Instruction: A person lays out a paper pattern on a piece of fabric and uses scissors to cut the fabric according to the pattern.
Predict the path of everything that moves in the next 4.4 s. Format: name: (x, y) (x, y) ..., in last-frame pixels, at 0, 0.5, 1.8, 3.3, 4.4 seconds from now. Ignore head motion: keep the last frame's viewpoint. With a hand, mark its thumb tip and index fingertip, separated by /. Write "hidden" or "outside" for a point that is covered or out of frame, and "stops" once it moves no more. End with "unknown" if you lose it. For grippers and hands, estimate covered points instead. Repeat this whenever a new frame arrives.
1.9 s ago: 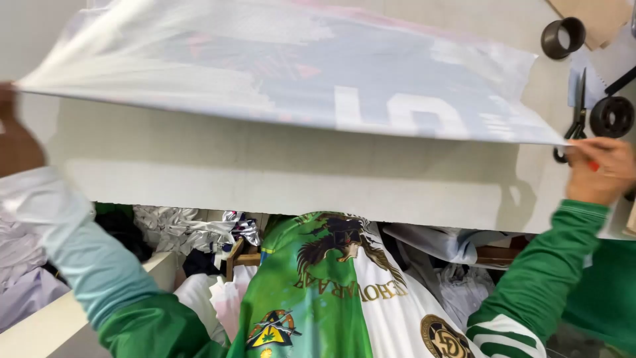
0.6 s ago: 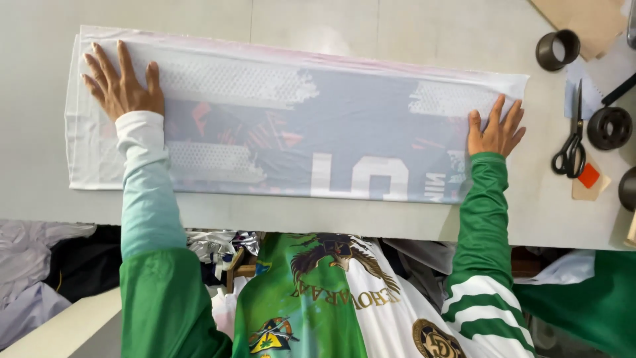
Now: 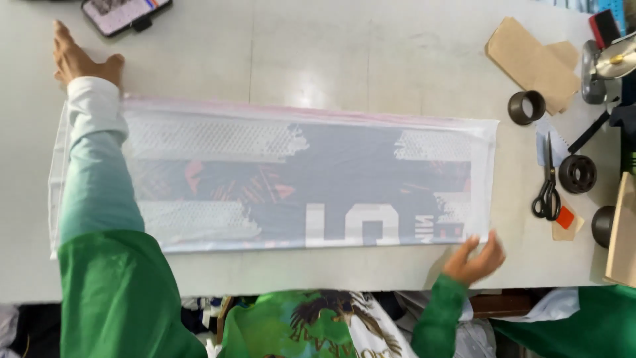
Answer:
left hand: (121, 59)/(55, 24) (130, 19)/outside (86, 83)/(33, 90) (137, 114)/(101, 92) outside
right hand: (476, 236)/(491, 231) (437, 251)/(444, 258) (451, 248)/(464, 250) (437, 153)/(463, 136) (481, 258)/(496, 253)

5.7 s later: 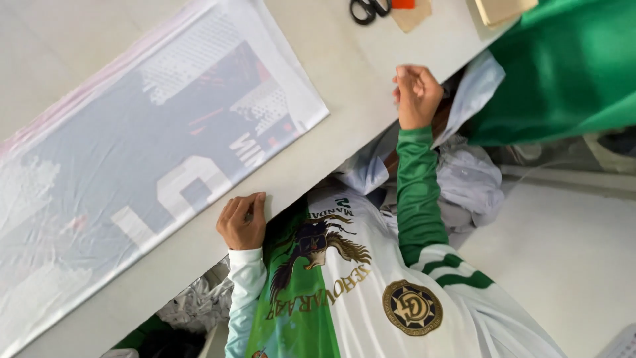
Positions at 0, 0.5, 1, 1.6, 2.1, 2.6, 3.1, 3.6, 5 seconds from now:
brown paper pattern marked LM: hidden hidden outside outside (78, 193) (173, 205) (153, 209) (141, 199) (196, 145)
left hand: (258, 193)/(259, 198) (253, 193)/(250, 198) (242, 191)/(240, 198) (250, 201)/(244, 205) (157, 204)/(132, 192) (188, 272)/(166, 243) (122, 283)/(129, 234) (131, 254)/(94, 245) (176, 190)/(135, 187)
right hand: (401, 70)/(398, 70) outside outside outside (180, 277)/(151, 250) (219, 233)/(191, 189) (216, 243)/(198, 219) (189, 249)/(184, 228) (277, 154)/(275, 140)

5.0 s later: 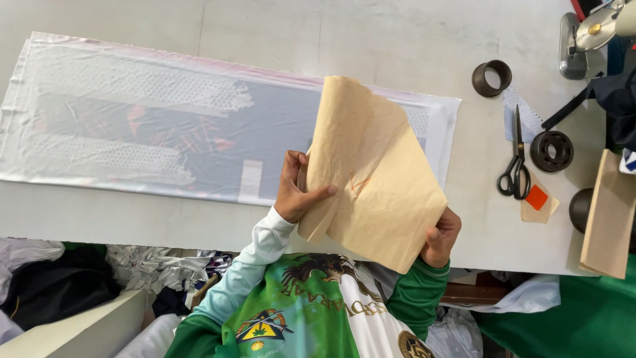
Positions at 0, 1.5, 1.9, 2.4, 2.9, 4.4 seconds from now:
brown paper pattern marked LM: (370, 174) (340, 155) (290, 147) (266, 154) (277, 137) (289, 139)
left hand: (337, 190)/(306, 162) (251, 177)/(234, 132) (207, 147)/(191, 143) (153, 147)/(154, 161) (155, 133)/(140, 167) (170, 161)/(171, 152)
right hand: (430, 230)/(423, 218) (450, 210)/(453, 223) (415, 190)/(420, 197) (420, 217)/(427, 216) (438, 180)/(446, 204) (420, 180)/(421, 192)

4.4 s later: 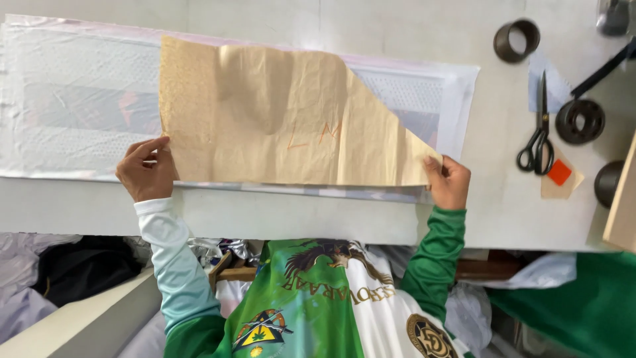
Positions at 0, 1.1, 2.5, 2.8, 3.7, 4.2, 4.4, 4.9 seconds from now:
brown paper pattern marked LM: (288, 119) (289, 136) (280, 146) (281, 145) (285, 145) (282, 157) (283, 157) (285, 153)
left hand: (165, 149)/(164, 139) (177, 164)/(167, 149) (167, 161)/(158, 148) (170, 160)/(162, 148) (166, 159)/(160, 149) (159, 158)/(154, 149) (162, 154)/(157, 147) (165, 153)/(163, 145)
right hand: (429, 158)/(430, 171) (421, 185)/(428, 191) (417, 189)/(429, 197) (419, 188)/(431, 197) (421, 187)/(433, 197) (417, 187)/(421, 180) stops

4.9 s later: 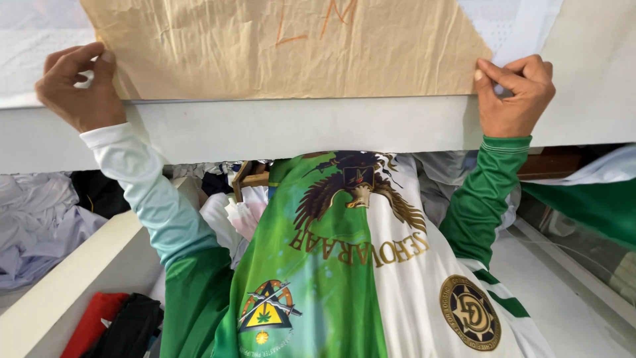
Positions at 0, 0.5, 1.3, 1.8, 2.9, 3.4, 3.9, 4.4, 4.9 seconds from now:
brown paper pattern marked LM: (278, 35) (274, 35) (262, 9) outside outside outside outside (255, 4) (236, 6)
dark metal ring weight: hidden hidden hidden hidden hidden hidden outside (412, 36) (356, 31)
left hand: (113, 55)/(103, 44) (114, 59)/(107, 49) (110, 56)/(104, 40) (105, 56)/(107, 39) outside unknown
right hand: (476, 65)/(483, 59) (473, 69)/(487, 60) (474, 68)/(485, 60) (474, 71)/(480, 62) (464, 74)/(468, 67) (467, 68)/(465, 68) (479, 64)/(477, 84) (468, 71)/(472, 65) (467, 66)/(474, 65)

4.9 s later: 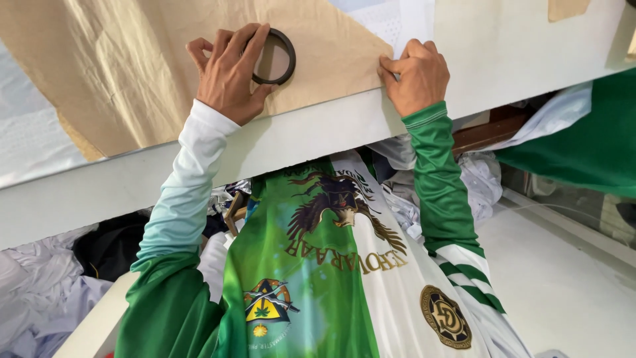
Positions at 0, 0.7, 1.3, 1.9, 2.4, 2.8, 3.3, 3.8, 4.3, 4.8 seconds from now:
brown paper pattern marked LM: (159, 60) (169, 47) (157, 45) stops
dark metal ring weight: (268, 56) (256, 57) stops
left hand: (269, 89)/(265, 28) (316, 121)/(319, 109) (283, 146)/(286, 146) (179, 160)/(190, 188) (184, 154)/(191, 182) stops
right hand: (377, 62)/(383, 60) (382, 68)/(384, 52) (429, 69)/(434, 70) (458, 68)/(439, 97) (455, 67)/(431, 100) (455, 66)/(431, 98) (452, 66)/(430, 96) (457, 65)/(438, 97) (454, 65)/(434, 96) (451, 65)/(430, 96)

